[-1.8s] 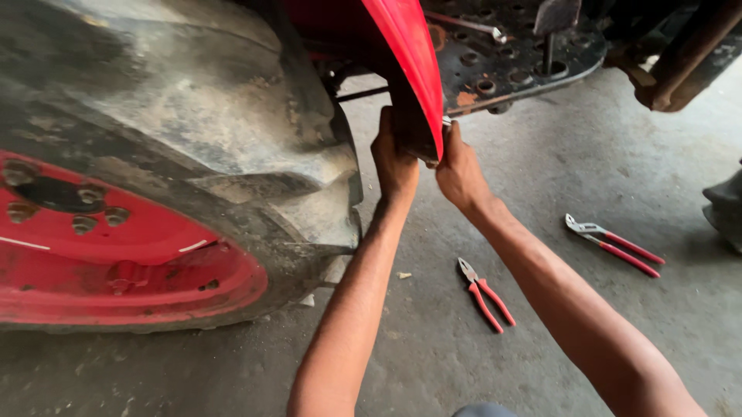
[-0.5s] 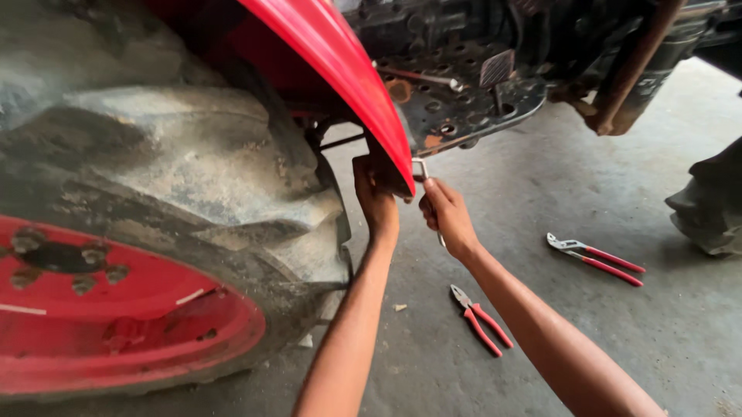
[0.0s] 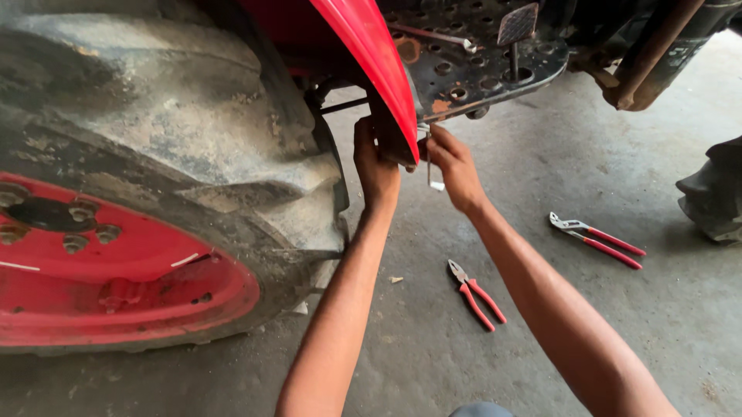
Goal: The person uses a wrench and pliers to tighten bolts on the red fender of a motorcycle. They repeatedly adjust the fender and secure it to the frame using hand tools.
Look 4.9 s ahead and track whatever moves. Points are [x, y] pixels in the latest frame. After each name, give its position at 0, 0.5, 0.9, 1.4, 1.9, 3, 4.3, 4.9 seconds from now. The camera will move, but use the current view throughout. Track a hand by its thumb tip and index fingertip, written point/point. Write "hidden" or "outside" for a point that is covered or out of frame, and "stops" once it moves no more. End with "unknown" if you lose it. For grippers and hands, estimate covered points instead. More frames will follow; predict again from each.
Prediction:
large silver offset ring wrench: [429, 160] [425, 165] [430, 165] [426, 159] [433, 160] [443, 193] [434, 187] [443, 190]
left hand: [394, 138]/[387, 124] [386, 144]/[383, 122] [380, 131]/[383, 123] [384, 127]/[382, 112] [392, 131]/[391, 116] [403, 138]/[386, 125] [396, 124]/[379, 106] [397, 136]/[393, 126]
right hand: [430, 141]/[420, 135] [429, 139]/[419, 128] [427, 130]/[416, 136] [429, 139]/[411, 147] [434, 145]/[418, 162] [445, 151]/[429, 163] [428, 150]/[420, 151] [433, 130]/[422, 130]

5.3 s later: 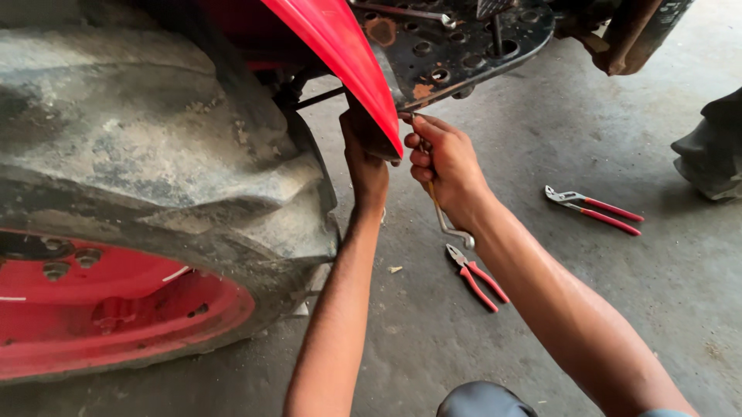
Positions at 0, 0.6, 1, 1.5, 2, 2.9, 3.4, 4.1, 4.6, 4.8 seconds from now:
large silver offset ring wrench: [431, 185] [415, 127] [415, 139] [416, 150] [425, 168] [460, 163] [477, 256] [485, 299] [466, 291] [463, 292]
red-handled combination pliers: [472, 272] [472, 272] [472, 272] [472, 272] [472, 272] [472, 272] [473, 275] [470, 274] [460, 262] [460, 259]
left hand: [384, 128]/[375, 120] [382, 128]/[368, 115] [378, 126]/[364, 114] [381, 125]/[370, 119] [380, 125]/[369, 113] [374, 128]/[363, 114] [349, 135]/[350, 139] [460, 249]/[458, 261] [460, 254]/[467, 260] [458, 252]/[466, 260]
right hand: [420, 119]/[403, 116] [418, 117]/[406, 115] [410, 117]/[401, 113] [410, 115]/[411, 112] [412, 112]/[424, 109] [438, 144]/[428, 150] [456, 235]/[450, 239] [465, 273]/[465, 287] [534, 237]/[542, 233] [587, 221]/[589, 208]

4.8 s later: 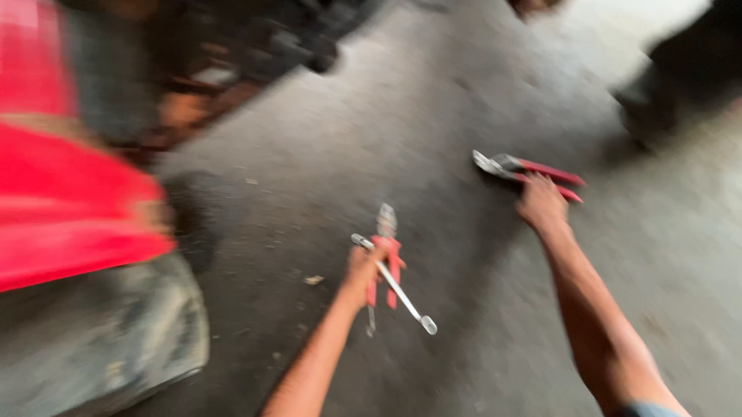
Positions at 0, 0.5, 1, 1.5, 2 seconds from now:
large silver offset ring wrench: [394, 285] [393, 277] [417, 346] outside [168, 57]
red-handled combination pliers: [385, 251] [380, 245] [431, 278] [469, 404] outside
red-handled groove-joint pliers: [526, 174] [493, 199] [497, 311] [613, 377] hidden
left hand: [385, 241]/[396, 247] [389, 231]/[398, 238] [433, 290]/[446, 305] outside/[481, 413] outside
right hand: [523, 184]/[525, 168] [482, 220]/[499, 215] [506, 348]/[501, 320] outside/[560, 361] outside

